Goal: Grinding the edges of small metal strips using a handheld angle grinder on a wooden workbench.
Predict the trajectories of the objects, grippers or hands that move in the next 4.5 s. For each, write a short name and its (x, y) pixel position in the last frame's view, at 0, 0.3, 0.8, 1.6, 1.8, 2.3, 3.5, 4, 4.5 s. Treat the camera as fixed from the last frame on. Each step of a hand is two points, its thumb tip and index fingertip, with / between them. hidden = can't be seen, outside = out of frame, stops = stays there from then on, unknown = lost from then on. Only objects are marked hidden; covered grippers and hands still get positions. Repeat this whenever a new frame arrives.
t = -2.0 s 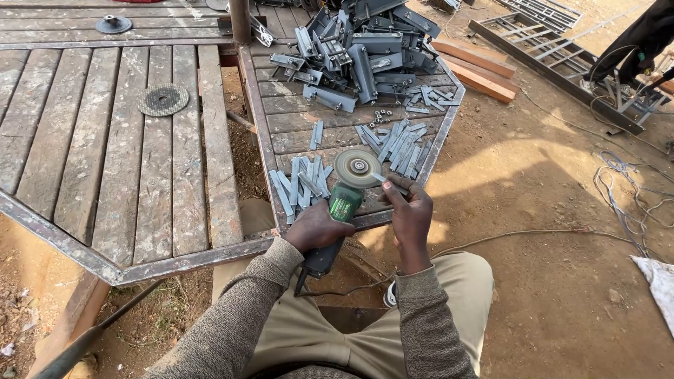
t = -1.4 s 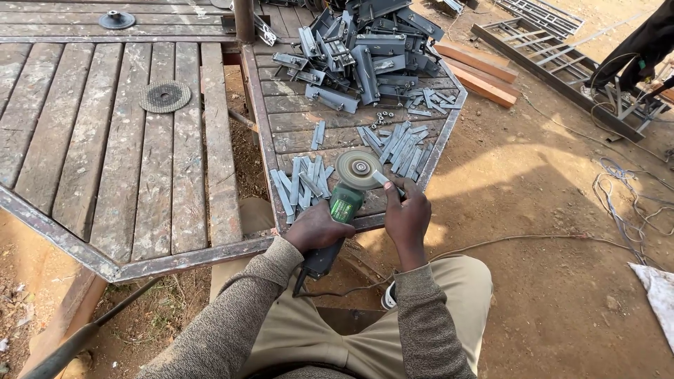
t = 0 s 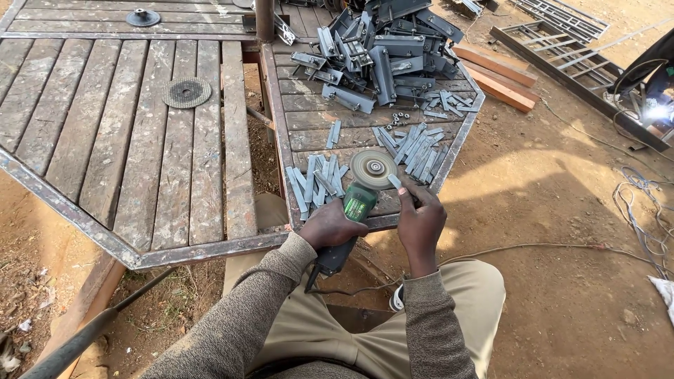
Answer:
small gray metal strip: (396, 182) (407, 176) (409, 176) (408, 180) (407, 175) (417, 183) (402, 179) stops
right hand: (403, 189)/(405, 178) (412, 186)/(418, 175) (415, 185)/(414, 184) (417, 183)/(418, 183) (415, 177)/(411, 176) (420, 184)/(424, 185) (400, 174)/(402, 172) (400, 199)/(396, 195) (413, 176)/(415, 182)

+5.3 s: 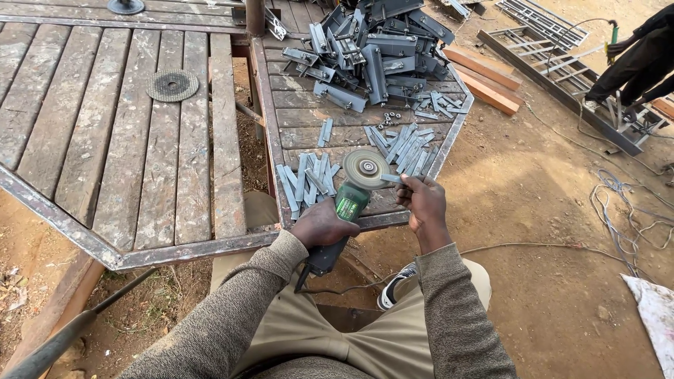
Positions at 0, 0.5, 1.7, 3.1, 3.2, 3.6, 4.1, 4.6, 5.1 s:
small gray metal strip: (393, 179) (393, 177) (397, 177) (393, 175) (396, 174) (398, 178) (407, 167) (408, 157) (366, 132)
right hand: (405, 176)/(408, 180) (403, 175)/(406, 180) (405, 182)/(401, 174) (404, 176)/(396, 174) (405, 180)/(399, 178) (407, 183)/(409, 180) (417, 166)/(414, 171) (415, 151)/(412, 157) (376, 123)/(379, 122)

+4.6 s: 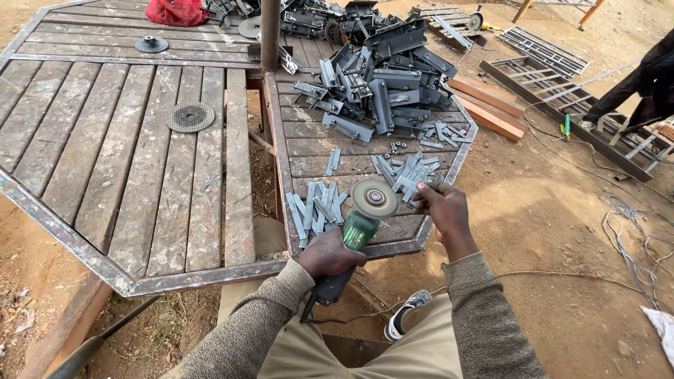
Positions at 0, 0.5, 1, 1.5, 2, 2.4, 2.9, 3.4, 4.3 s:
small gray metal strip: (415, 189) (374, 164) (336, 154) stops
small gray metal strip: hidden hidden hidden hidden (415, 169) (432, 189) (411, 192) (397, 203) (403, 214)
right hand: (422, 183)/(419, 188) (383, 154)/(386, 153) (361, 142)/(352, 137) (384, 173)/(393, 174) (428, 163)/(426, 161) (425, 190)/(427, 185) (403, 193)/(411, 194) (396, 204)/(400, 212) (403, 215)/(407, 222)

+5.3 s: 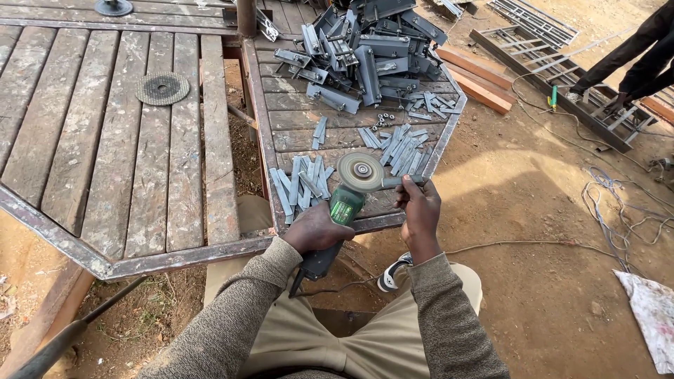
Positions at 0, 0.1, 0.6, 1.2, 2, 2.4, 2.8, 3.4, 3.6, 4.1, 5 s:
small gray metal strip: (398, 181) (396, 180) (388, 188) (382, 188) (389, 183) (392, 182) (389, 185) (392, 179) (389, 184) (386, 185) (399, 185)
right hand: (407, 177)/(407, 182) (402, 176)/(404, 181) (392, 190)/(397, 199) (390, 192)/(390, 195) (396, 189)/(396, 192) (402, 188)/(399, 189) (401, 190)/(397, 184) (402, 184)/(398, 179) (396, 188)/(392, 184) (398, 187)/(394, 188) (413, 191)/(406, 187)

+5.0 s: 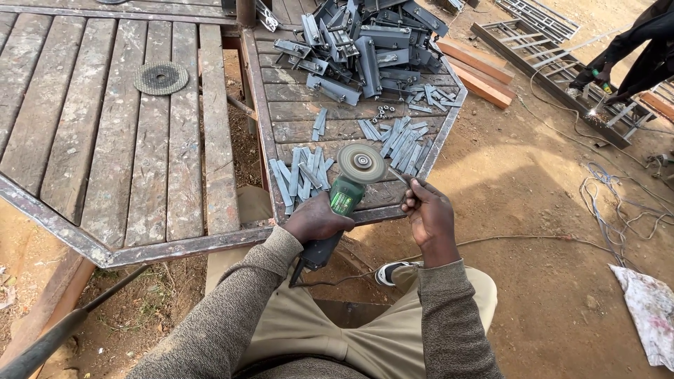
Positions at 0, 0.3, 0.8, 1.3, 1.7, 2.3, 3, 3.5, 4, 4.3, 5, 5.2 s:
small gray metal strip: (399, 177) (405, 176) (414, 170) (390, 170) (387, 178) (397, 176) (386, 180) stops
right hand: (413, 183)/(406, 179) (414, 183)/(409, 180) (399, 174)/(408, 175) (389, 168)/(391, 169) (380, 184)/(382, 181) (403, 175)/(405, 179) (393, 182)/(401, 185) (388, 183)/(395, 186) (388, 184)/(395, 186) (390, 183)/(393, 186) (388, 182)/(390, 186) (396, 176)/(395, 175)

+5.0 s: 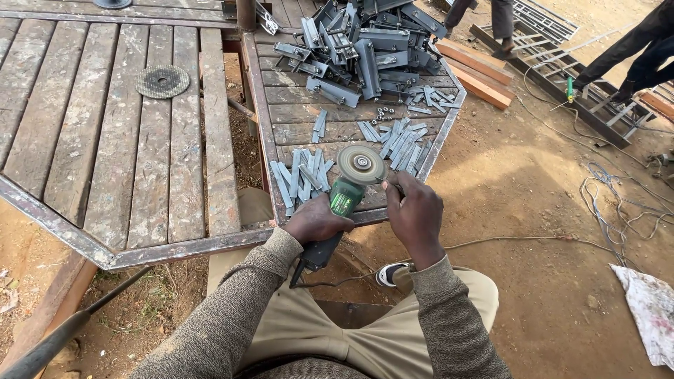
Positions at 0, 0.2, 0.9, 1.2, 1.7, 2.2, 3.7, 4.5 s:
small gray metal strip: (383, 183) (384, 181) (385, 180) (384, 183) (383, 185) (388, 181) (393, 179) (369, 136)
right hand: (387, 183)/(389, 187) (394, 177)/(394, 176) (390, 183)/(387, 179) (392, 187)/(389, 183) (396, 185)/(392, 181) (395, 183)/(397, 179) (401, 180)/(397, 191) (374, 135)/(373, 139)

